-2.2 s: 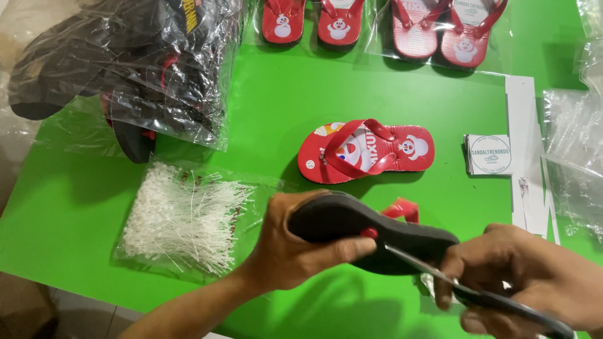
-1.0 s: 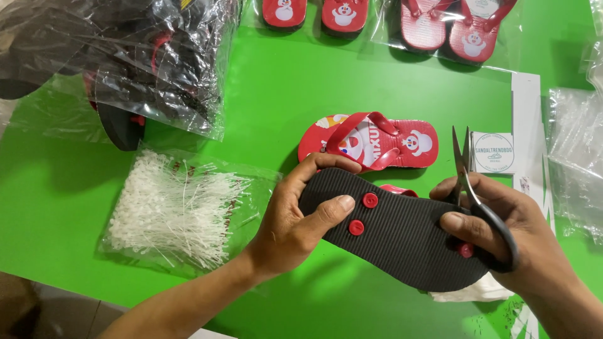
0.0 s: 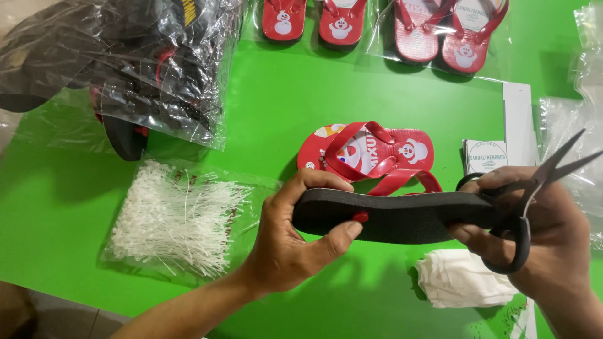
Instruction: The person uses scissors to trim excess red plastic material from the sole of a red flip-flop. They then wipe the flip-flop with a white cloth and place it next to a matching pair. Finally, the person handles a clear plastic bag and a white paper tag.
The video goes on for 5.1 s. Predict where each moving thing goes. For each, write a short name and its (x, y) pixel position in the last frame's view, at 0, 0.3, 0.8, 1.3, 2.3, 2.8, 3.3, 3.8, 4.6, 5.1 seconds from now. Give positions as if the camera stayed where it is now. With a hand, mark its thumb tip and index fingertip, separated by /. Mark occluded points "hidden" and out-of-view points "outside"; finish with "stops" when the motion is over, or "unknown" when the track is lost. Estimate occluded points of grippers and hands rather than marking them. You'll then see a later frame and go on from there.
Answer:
red flip-flop with black sole (left foot): (394, 213) (394, 209) (407, 211) (397, 200) (432, 204) (425, 200) (385, 150) (381, 154) (387, 157) (391, 157)
black-handled scissors: (523, 200) (519, 219) (517, 214) (548, 198) (567, 179) (553, 169) (425, 255) stops
left hand: (357, 229)/(347, 195) (360, 230)/(347, 206) (366, 242)/(363, 230) (355, 254)/(353, 264) (363, 278)/(367, 184) (363, 241)/(376, 194) (376, 244)/(352, 185) (380, 249)/(352, 193) (380, 251)/(357, 191) (380, 248)/(357, 191)
right hand: (460, 236)/(488, 185) (449, 237)/(494, 196) (474, 229)/(509, 190) (496, 206)/(524, 163) (515, 180)/(531, 157) (507, 179)/(529, 142) (414, 267)/(431, 248) (409, 257)/(422, 240) (423, 258)/(429, 240) (416, 260)/(426, 252)

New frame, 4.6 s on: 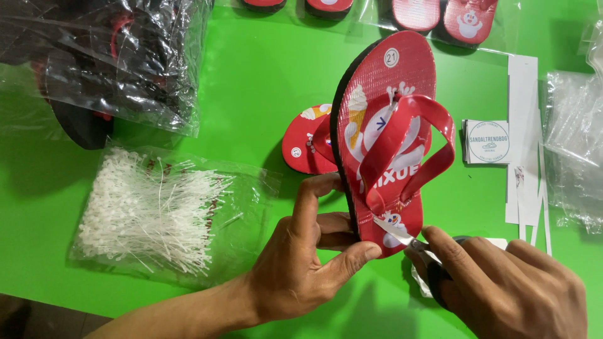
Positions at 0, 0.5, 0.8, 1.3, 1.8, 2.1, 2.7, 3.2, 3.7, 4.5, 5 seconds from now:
red flip-flop with black sole (left foot): (386, 145) (392, 146) (383, 143) (369, 140) (274, 78) (236, 58) (242, 53) (248, 47) (335, 110) (353, 121) (332, 114)
red flip-flop with black sole (right foot): (309, 139) (309, 139) (309, 139) (309, 139) (309, 139) (309, 139) (309, 139) (343, 154) (514, 91) (544, 95) (424, 149)
black-handled scissors: (420, 249) (423, 250) (438, 246) (441, 257) (442, 252) (417, 221) (408, 215) stops
left hand: (377, 252)/(351, 184) (377, 249)/(351, 183) (370, 238)/(347, 172) (337, 203)/(335, 190) (261, 149)/(257, 146) (246, 122)/(239, 108) (250, 122)/(241, 104) (240, 109)/(234, 102) (313, 150)/(296, 131) (335, 167)/(311, 124) (376, 216)/(379, 189)
right hand: (423, 254)/(430, 234) (414, 256)/(426, 247) (417, 253)/(437, 242) (432, 280)/(436, 250) (426, 264)/(436, 237) (426, 248)/(411, 200) (416, 175)/(403, 139) (321, 174)/(302, 126) (517, 67)/(569, 1) outside (463, 51)/(453, 50)

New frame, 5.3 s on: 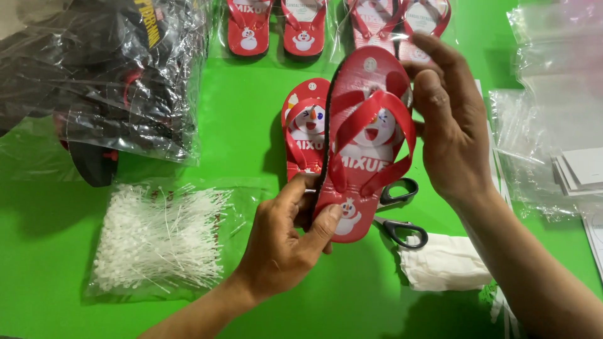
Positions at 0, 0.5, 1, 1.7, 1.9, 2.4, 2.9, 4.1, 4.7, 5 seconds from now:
red flip-flop with black sole (right foot): (365, 146) (334, 124) (322, 130) (333, 160) (345, 174) (316, 160) (302, 153) (359, 174) (364, 192) (368, 189)
white cloth: (443, 263) (443, 263) (441, 264) (459, 247) (438, 220) (353, 159) (356, 225) (451, 149) (409, 162) (454, 122)
left hand: (337, 211)/(336, 200) (326, 195)/(321, 181) (322, 197)/(309, 171) (325, 226)/(323, 161) (343, 234)/(326, 157) (313, 215)/(304, 151) (290, 182)/(286, 147) (343, 229)/(342, 185) (341, 239)/(337, 203) (333, 229)/(338, 199)
right hand: (428, 80)/(415, 41) (380, 251)/(353, 252) (442, 304)/(429, 233) (492, 260)/(450, 229) (448, 235)/(448, 203) (359, 159)/(350, 147) (383, 227)/(361, 221) (470, 157)/(459, 141) (421, 157)/(411, 163) (475, 118)/(462, 113)

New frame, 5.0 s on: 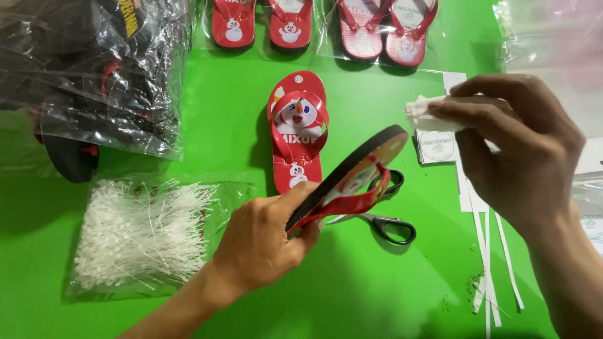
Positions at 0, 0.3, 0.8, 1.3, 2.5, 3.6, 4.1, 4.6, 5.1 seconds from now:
red flip-flop with black sole (right foot): (349, 181) (346, 179) (334, 162) (330, 172) (324, 147) (360, 144) (352, 126) (354, 129) (352, 124)
white cloth: (435, 113) (432, 135) (314, 192) (326, 171) (435, 181) (391, 85) (409, 117) (406, 161) (396, 141)
left hand: (317, 222)/(322, 192) (315, 211)/(322, 178) (316, 214)/(300, 182) (311, 202)/(299, 191) (303, 188)/(286, 179) (320, 210)/(316, 193) (305, 200)/(306, 177) (331, 204)/(328, 183) (283, 173)/(269, 151)
right hand: (456, 109)/(443, 104) (460, 127)/(448, 126) (327, 226)/(312, 208) (346, 197)/(330, 190) (455, 184)/(452, 185) (419, 99)/(393, 99) (403, 136)/(404, 122) (395, 145)/(398, 125) (385, 120)/(397, 117)

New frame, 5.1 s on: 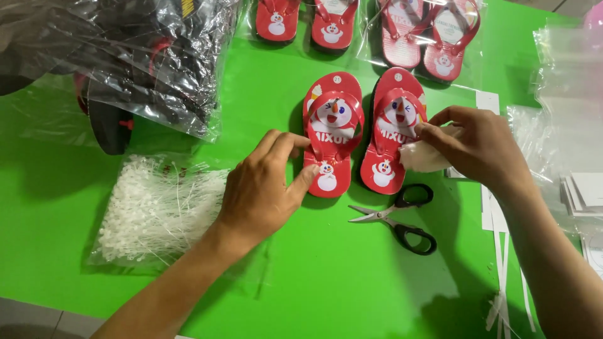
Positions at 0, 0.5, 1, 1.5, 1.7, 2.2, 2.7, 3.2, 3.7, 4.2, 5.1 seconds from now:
red flip-flop with black sole (left foot): (332, 134) (327, 134) (331, 151) (330, 150) (333, 150) (316, 139) (322, 135) (351, 179) (357, 172) (352, 177) (314, 169)
white cloth: (426, 153) (353, 142) (381, 169) (343, 206) (335, 160) (326, 156) (325, 234) (355, 111) (408, 105) (353, 122) (301, 239)
left hand: (317, 170)/(305, 147) (291, 134)/(292, 121) (297, 135)/(313, 131) (296, 138)/(310, 132) (298, 140)/(311, 133) (285, 135)/(292, 131) (289, 138)/(292, 129) (324, 174)/(320, 146) (326, 173)/(321, 147) (333, 176)/(328, 141) (270, 122)/(270, 147)
right hand: (419, 131)/(429, 130) (343, 113)/(352, 112) (378, 140)/(380, 118) (354, 210)/(334, 204) (348, 174)/(337, 154) (337, 191)/(316, 167) (344, 254)/(321, 240) (379, 129)/(355, 123) (438, 123)/(414, 120) (366, 141)/(351, 124) (300, 259)/(298, 260)

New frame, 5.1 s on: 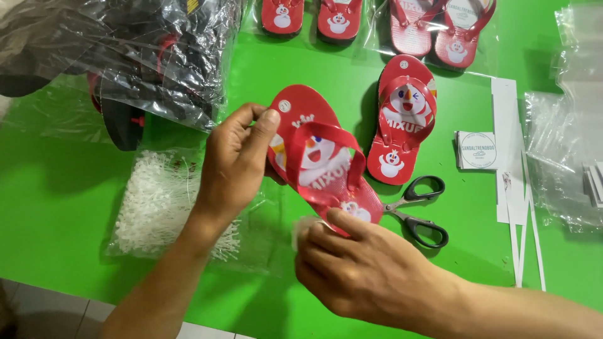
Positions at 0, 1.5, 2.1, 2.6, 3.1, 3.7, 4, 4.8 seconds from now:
red flip-flop with black sole (left foot): (320, 162) (344, 111) stops
white cloth: (307, 232) (526, 161) (504, 164) stops
left hand: (275, 115)/(276, 140) (337, 50)/(331, 56) (212, 119)/(217, 118) (104, 103)/(81, 95) (283, 175)/(273, 161) (348, 152)/(346, 119) (350, 154)/(348, 122) (347, 154)/(347, 123)
right hand: (306, 251)/(304, 253) (542, 162)/(542, 149) (524, 154)/(523, 140) (467, 177)/(463, 166) unknown

